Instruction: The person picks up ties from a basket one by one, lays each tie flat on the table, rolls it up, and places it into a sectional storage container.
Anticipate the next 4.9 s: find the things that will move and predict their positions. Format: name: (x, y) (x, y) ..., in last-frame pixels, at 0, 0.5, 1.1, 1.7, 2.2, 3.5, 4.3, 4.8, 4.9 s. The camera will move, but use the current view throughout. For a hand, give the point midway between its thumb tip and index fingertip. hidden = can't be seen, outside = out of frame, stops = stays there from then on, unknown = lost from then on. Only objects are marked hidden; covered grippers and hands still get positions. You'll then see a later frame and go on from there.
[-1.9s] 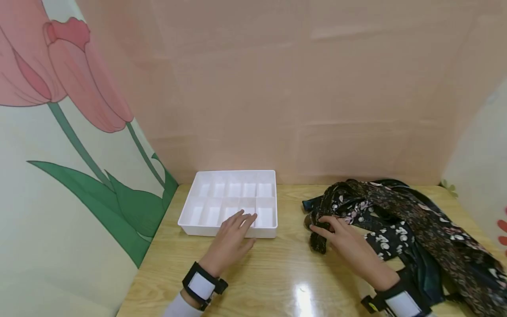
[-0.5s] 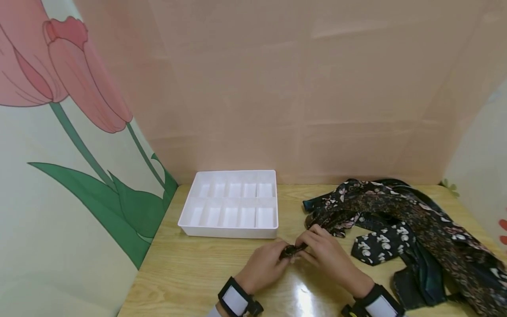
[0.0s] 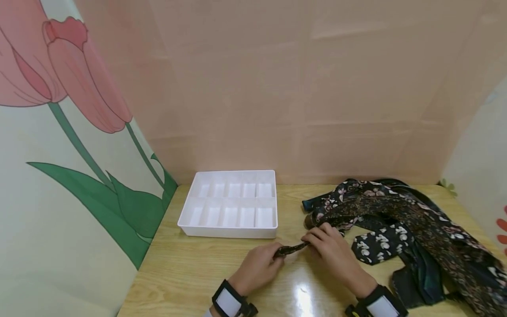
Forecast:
dark brown tie with small speckled pattern: (394, 207) (390, 211) (380, 218) (377, 229) (341, 233) (322, 260) (314, 264) (310, 259) (310, 258)
left hand: (298, 256) (283, 253) (267, 251) (254, 251) (241, 247) (209, 247) (197, 246) (190, 244) (190, 244)
right hand: (320, 241) (337, 231) (348, 230) (356, 231) (356, 233) (354, 262) (372, 267) (388, 261) (390, 259)

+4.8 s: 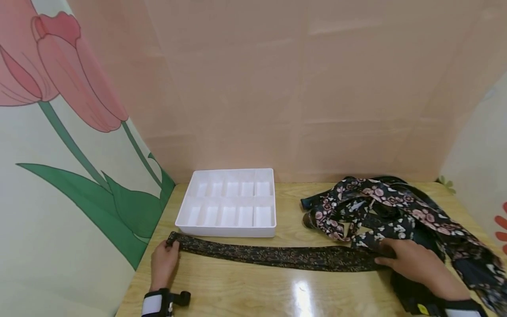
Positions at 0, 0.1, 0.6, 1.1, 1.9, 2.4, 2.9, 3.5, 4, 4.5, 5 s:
dark brown tie with small speckled pattern: (309, 258) (309, 257) (308, 259) (308, 260) (307, 260) (306, 260) (306, 260) (305, 259) (306, 256) (319, 254) (313, 256)
left hand: (188, 244) (188, 244) (186, 244) (182, 241) (202, 243) (199, 244) (217, 229) (185, 239) (196, 243) (199, 243) (203, 242)
right hand: (387, 259) (389, 257) (397, 261) (405, 265) (402, 265) (402, 258) (378, 236) (363, 257) (349, 248) (296, 256) (271, 258)

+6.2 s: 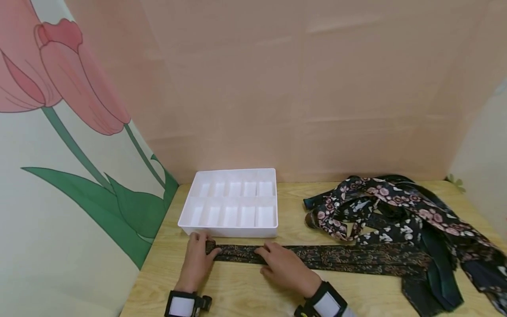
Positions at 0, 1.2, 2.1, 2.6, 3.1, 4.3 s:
left hand: (228, 246) (230, 259) (242, 260) (246, 259) (252, 256) (257, 259)
right hand: (270, 262) (233, 257) (242, 257) (249, 256) (256, 256) (261, 259)

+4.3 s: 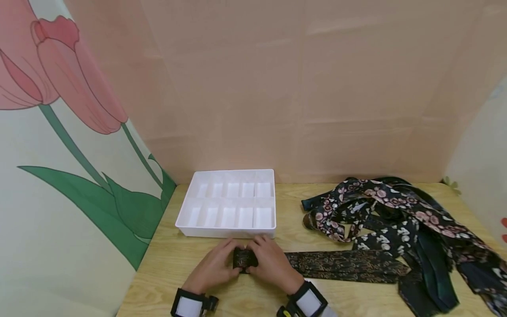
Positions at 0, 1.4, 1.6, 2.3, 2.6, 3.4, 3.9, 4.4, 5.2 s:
dark brown tie with small speckled pattern: (313, 264) (304, 266) (302, 266) (299, 264) (298, 263) (295, 261) (254, 266) stops
left hand: (255, 260) (258, 263) (258, 263) (260, 265) (262, 265) (263, 265) (264, 265) (268, 266) (270, 265)
right hand: (258, 260) (259, 263) (261, 265) (259, 264) (261, 266) (263, 265) (266, 266) (268, 267) (272, 267)

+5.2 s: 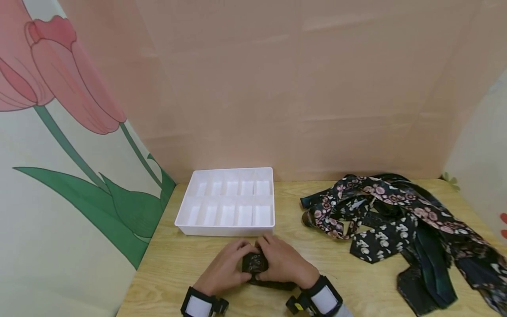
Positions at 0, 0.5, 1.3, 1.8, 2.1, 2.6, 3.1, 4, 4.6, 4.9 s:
dark brown tie with small speckled pattern: (254, 263) (261, 265) (265, 263) (268, 263) (266, 262) (270, 262) (268, 254) (272, 249) (265, 246) (257, 229)
left hand: (269, 263) (272, 266) (278, 263) (283, 263) (284, 263) (279, 250) (283, 252) (289, 249) (282, 246) (274, 229)
right hand: (271, 265) (282, 267) (281, 263) (284, 264) (284, 264) (289, 262) (285, 260) (289, 250) (287, 244) (289, 225)

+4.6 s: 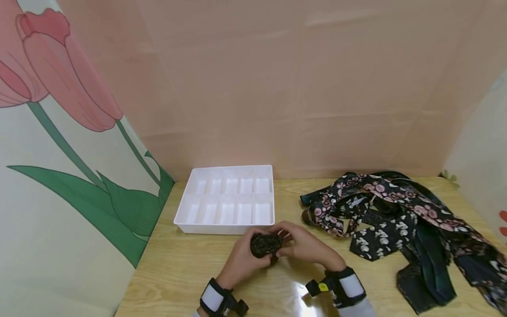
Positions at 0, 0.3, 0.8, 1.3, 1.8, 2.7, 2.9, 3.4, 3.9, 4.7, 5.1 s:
dark brown tie with small speckled pattern: (265, 244) (257, 228) (259, 200) (262, 200) (264, 203) (265, 209) stops
black tie with pink flowers: (391, 192) (391, 192) (391, 192) (391, 192) (391, 192) (391, 192) (391, 192) (391, 192) (391, 194) (382, 192) (366, 192)
left hand: (282, 244) (274, 227) (274, 200) (276, 201) (277, 202) (272, 207) (271, 209) (280, 221) (307, 235) (288, 247) (261, 243)
right hand: (287, 242) (289, 223) (286, 222) (286, 221) (286, 221) (286, 222) (293, 223) (339, 220) (316, 235) (336, 228) (371, 216)

